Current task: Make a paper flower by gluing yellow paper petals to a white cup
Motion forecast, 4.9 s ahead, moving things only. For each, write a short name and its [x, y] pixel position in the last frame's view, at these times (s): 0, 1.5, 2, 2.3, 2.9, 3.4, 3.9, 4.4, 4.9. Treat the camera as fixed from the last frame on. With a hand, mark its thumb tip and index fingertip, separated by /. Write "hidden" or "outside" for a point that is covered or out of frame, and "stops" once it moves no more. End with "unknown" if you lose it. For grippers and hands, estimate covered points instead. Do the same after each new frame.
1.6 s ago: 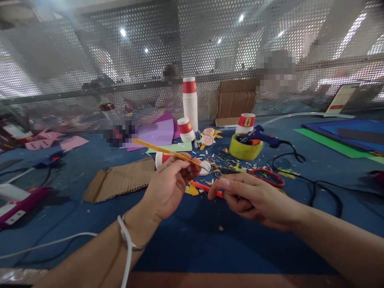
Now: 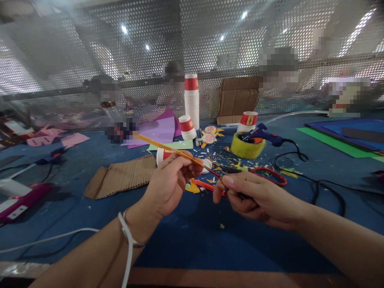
long yellow paper strip: [171, 150] [175, 153] [175, 154] [177, 154] [177, 151] [184, 149] [181, 155] [188, 159] [186, 157]
left hand: [194, 160]/[193, 157] [210, 170]/[206, 165] [213, 172]/[210, 167] [216, 174]/[215, 168] [202, 162]/[209, 164] [201, 162]/[205, 162] [199, 156]/[200, 160] [202, 160]/[199, 154] [202, 160]/[190, 154]
right hand: [219, 177]/[217, 204] [220, 177]/[227, 208] [220, 177]/[228, 209] [221, 179]/[230, 210] [222, 175]/[231, 206] [222, 173]/[224, 207] [217, 176]/[218, 206] [212, 180]/[215, 200] [212, 180]/[215, 200]

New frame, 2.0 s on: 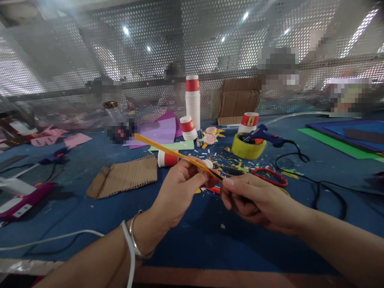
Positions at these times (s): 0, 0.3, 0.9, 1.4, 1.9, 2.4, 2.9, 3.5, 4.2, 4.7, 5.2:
long yellow paper strip: [176, 154] [178, 155] [178, 152] [185, 150] [182, 156] [188, 160] [187, 158] [193, 152] [192, 153] [190, 154] [193, 155]
left hand: [213, 173]/[211, 168] [217, 174]/[215, 168] [203, 162]/[210, 164] [202, 163]/[205, 162] [200, 157]/[201, 160] [203, 161]/[199, 154] [203, 161]/[191, 154] [203, 156]/[203, 151] [208, 164]/[205, 151] [209, 166]/[208, 148] [209, 168]/[207, 148]
right hand: [221, 178]/[229, 210] [221, 179]/[230, 211] [222, 175]/[231, 206] [222, 174]/[225, 207] [217, 176]/[218, 207] [212, 180]/[216, 201] [213, 180]/[216, 200] [215, 178]/[217, 199] [217, 177]/[222, 200] [219, 176]/[224, 204] [217, 177]/[227, 207]

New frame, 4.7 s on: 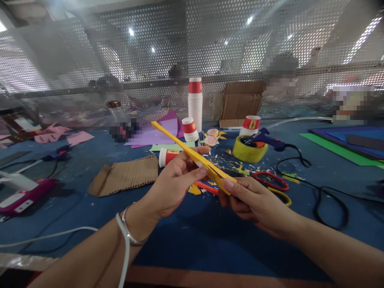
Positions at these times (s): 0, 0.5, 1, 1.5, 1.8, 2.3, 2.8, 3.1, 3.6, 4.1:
long yellow paper strip: [192, 154] [195, 155] [193, 154] [186, 151] [191, 152] [194, 154] [198, 157] [199, 159] stops
left hand: [211, 167]/[210, 150] [211, 169]/[209, 149] [204, 158]/[195, 150] [193, 153]/[185, 143] [198, 156]/[189, 146] [206, 160]/[194, 154] [210, 165]/[200, 156] [217, 171]/[208, 159] [219, 173]/[208, 159] [211, 163]/[204, 155]

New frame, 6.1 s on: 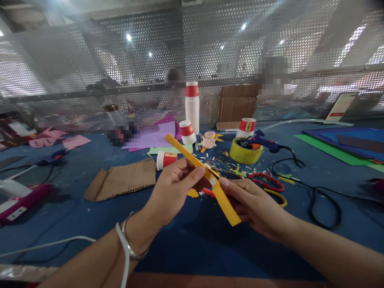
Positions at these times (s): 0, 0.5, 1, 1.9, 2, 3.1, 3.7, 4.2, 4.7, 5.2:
long yellow paper strip: [208, 176] [207, 174] [208, 176] [208, 177] [208, 177] [210, 182] [214, 188] [219, 193] [221, 195] [222, 199]
left hand: [207, 167]/[208, 172] [206, 168]/[207, 169] [207, 167]/[208, 168] [202, 163]/[201, 168] [201, 161]/[200, 169] [199, 157]/[199, 163] [202, 161]/[203, 169] [206, 167]/[203, 166] [210, 171]/[203, 165] [211, 171]/[206, 165]

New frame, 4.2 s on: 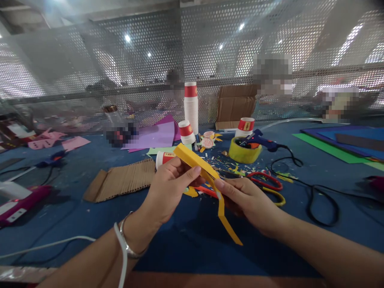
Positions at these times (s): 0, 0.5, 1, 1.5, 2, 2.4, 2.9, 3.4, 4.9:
long yellow paper strip: [218, 192] [220, 194] [221, 198] [222, 199] [230, 197] [231, 200] [231, 203] [231, 204] [238, 212]
left hand: [204, 167]/[202, 166] [208, 171]/[202, 165] [210, 171]/[205, 164] [204, 166]/[203, 166] [206, 168]/[207, 169] [207, 170]/[209, 172] [202, 165]/[204, 168] [204, 167]/[205, 172] [209, 171]/[206, 177]

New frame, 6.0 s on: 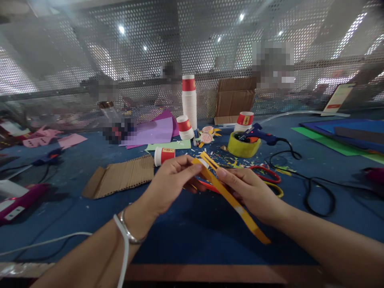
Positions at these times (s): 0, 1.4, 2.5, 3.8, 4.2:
long yellow paper strip: [233, 202] [185, 205] [198, 186] [198, 183] [198, 182]
small dark-handled snips: [217, 171] [214, 190] [231, 173] hidden hidden
yellow paper strip offcut: hidden [200, 174] [203, 164] [203, 187] [203, 185]
left hand: [205, 165]/[203, 172] [181, 172]/[179, 162] [186, 154]/[187, 153] [187, 155]/[192, 153] [189, 153]/[195, 157]
right hand: [214, 169]/[226, 194] [208, 198]/[222, 200] [212, 165]/[214, 176] [198, 176]/[209, 187] [200, 175]/[208, 186]

